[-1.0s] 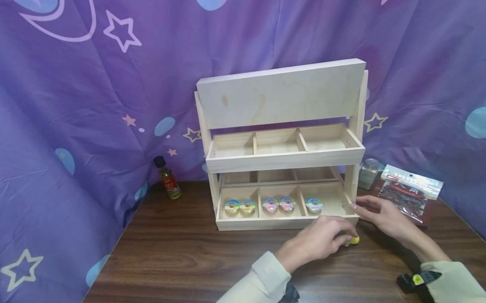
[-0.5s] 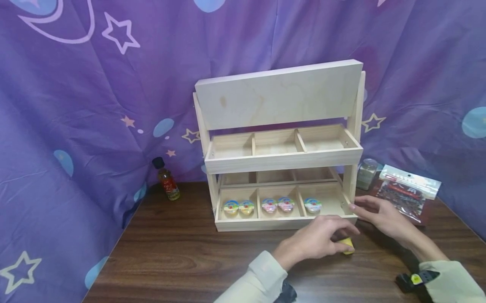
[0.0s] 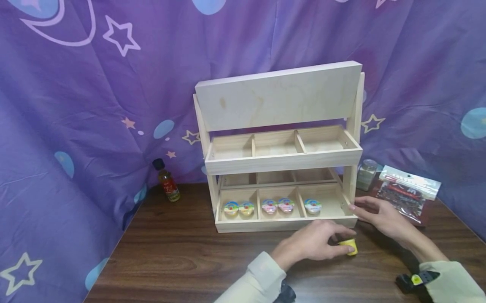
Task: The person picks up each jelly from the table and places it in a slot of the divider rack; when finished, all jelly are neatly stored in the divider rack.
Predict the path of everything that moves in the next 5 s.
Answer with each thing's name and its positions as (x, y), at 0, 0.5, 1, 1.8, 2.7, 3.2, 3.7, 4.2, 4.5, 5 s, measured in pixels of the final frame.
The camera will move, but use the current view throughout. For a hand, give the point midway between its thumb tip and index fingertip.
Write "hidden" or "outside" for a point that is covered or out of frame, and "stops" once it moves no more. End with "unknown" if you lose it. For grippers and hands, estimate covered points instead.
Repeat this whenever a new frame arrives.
yellow jelly cup: (349, 247) (352, 252) (351, 252) (349, 236) (328, 200) (331, 205) stops
left hand: (359, 241) (360, 252) (358, 258) (359, 236) (339, 199) (342, 206) stops

